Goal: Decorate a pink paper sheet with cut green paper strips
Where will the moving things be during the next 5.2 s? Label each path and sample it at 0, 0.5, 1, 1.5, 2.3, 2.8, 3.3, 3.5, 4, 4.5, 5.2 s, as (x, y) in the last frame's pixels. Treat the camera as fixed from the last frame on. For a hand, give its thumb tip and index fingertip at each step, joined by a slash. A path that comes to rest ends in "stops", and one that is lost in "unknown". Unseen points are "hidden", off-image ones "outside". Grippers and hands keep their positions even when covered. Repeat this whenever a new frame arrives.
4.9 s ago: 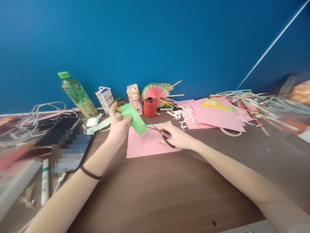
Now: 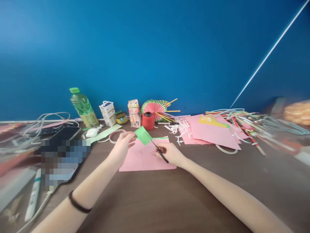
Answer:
wide green paper piece: (143, 135) (136, 128) (140, 130) (141, 130) (140, 132) (143, 135) (142, 134) (143, 134) (148, 139) stops
left hand: (133, 131)/(132, 133) (143, 133)/(137, 127) (146, 135)/(141, 128) (147, 136)/(141, 130) (143, 133)/(138, 129) (146, 136)/(141, 131) (142, 132)/(141, 130) (145, 133)/(143, 129) (150, 138)/(149, 134) (149, 137)/(150, 137) (150, 137)/(151, 138)
right hand: (153, 155)/(159, 155) (152, 155)/(156, 156) (152, 153)/(156, 155) (151, 153)/(156, 155) (150, 156)/(156, 157) (151, 154)/(154, 156) (150, 160)/(153, 157) (150, 161)/(151, 157) (152, 154)/(151, 152) (153, 154)/(154, 154) (152, 155)/(154, 154)

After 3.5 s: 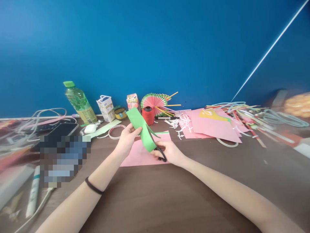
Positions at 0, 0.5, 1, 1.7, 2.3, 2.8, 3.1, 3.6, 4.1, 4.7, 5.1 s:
wide green paper piece: (142, 128) (148, 134) (149, 136) (149, 136) (149, 141) (153, 147) (154, 147) (154, 147) (153, 146) (153, 146) (155, 149)
left hand: (144, 128)/(142, 124) (150, 133)/(149, 129) (149, 131)/(150, 132) (150, 131)/(151, 132) (145, 129)/(146, 130) (151, 133)/(152, 135) (151, 133)/(153, 135) (152, 133)/(153, 136) (152, 133)/(153, 136) (151, 134)/(152, 137) (153, 136)/(154, 139)
right hand: (151, 155)/(151, 152) (153, 148)/(152, 147) (153, 149)/(154, 149) (152, 150)/(155, 149) (152, 150)/(153, 151) (153, 148)/(154, 149) (153, 148)/(153, 148) (153, 148)/(156, 149) (152, 149)/(156, 150) (152, 149)/(157, 150) (154, 147)/(155, 149)

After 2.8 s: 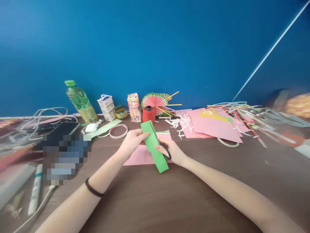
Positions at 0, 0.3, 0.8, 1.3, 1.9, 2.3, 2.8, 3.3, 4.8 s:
black-handled scissors: (160, 144) (160, 144) (160, 143) (160, 144) (161, 144) (161, 144) (163, 140) (164, 138) (165, 138)
wide green paper piece: (154, 146) (155, 146) (154, 146) (154, 146) (154, 146) (156, 148) (155, 149) (151, 154) (150, 141)
long thin green paper strip: hidden hidden hidden hidden hidden hidden hidden (160, 160) (136, 148)
right hand: (154, 147)/(155, 149) (154, 147)/(154, 148) (154, 147)/(156, 149) (153, 148)/(156, 149) (153, 148)/(157, 150) (155, 146)/(156, 149) (158, 140)/(160, 147) (171, 128)/(159, 145) (154, 147)/(159, 141)

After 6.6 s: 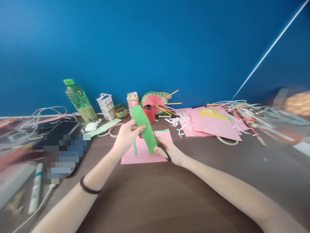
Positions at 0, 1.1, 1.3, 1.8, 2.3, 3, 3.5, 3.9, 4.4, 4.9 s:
wide green paper piece: (144, 129) (147, 133) (148, 134) (148, 133) (147, 131) (147, 131) (147, 131) (147, 131) (133, 124) (140, 134)
left hand: (147, 126)/(145, 127) (148, 130)/(148, 130) (148, 130)/(148, 129) (148, 130)/(147, 129) (149, 129)/(147, 128) (149, 129)/(147, 128) (149, 129)/(148, 128) (148, 129)/(148, 128) (135, 120)/(133, 124) (143, 130)/(137, 137)

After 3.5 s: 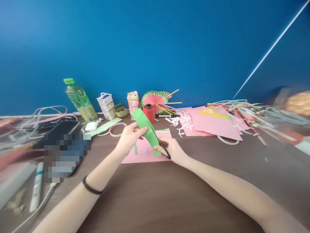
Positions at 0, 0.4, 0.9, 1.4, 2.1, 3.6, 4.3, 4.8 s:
wide green paper piece: (147, 130) (147, 130) (133, 123) (140, 133) (141, 135) (142, 134) (142, 134) (135, 127)
left hand: (149, 128)/(148, 127) (148, 128)/(148, 127) (136, 119)/(133, 124) (143, 130)/(137, 136) (146, 132)/(139, 137) (144, 130)/(142, 134) (144, 129)/(142, 133) (134, 124)/(134, 127)

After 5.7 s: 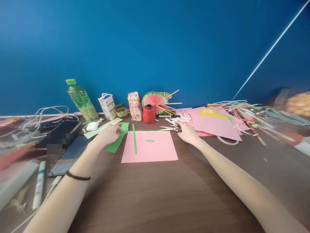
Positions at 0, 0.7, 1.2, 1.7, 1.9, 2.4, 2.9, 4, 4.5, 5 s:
long thin green paper strip: (135, 139) (134, 140) (142, 148) (150, 147) (149, 146) (150, 144) (150, 147) hidden hidden hidden
short thin green paper strip: (150, 141) (149, 141) (152, 145) (155, 145) (155, 146) (156, 146) (157, 146) hidden (163, 144) (164, 141)
left hand: (118, 136)/(121, 134) (139, 147)/(138, 146) (141, 147)/(138, 146) (148, 145)/(144, 147) (148, 145)/(145, 148) (149, 142)/(142, 146) (148, 146)/(142, 148) (151, 145)/(153, 145) (152, 145)/(156, 144) (150, 143)/(147, 142)
right hand: (181, 132)/(176, 124) (161, 145)/(151, 141) (159, 147)/(152, 148) (161, 144)/(154, 147) (163, 143)/(156, 147) (162, 144)/(157, 148) (160, 145)/(159, 145) (161, 144)/(158, 144) (162, 141)/(160, 141) (162, 138)/(162, 139)

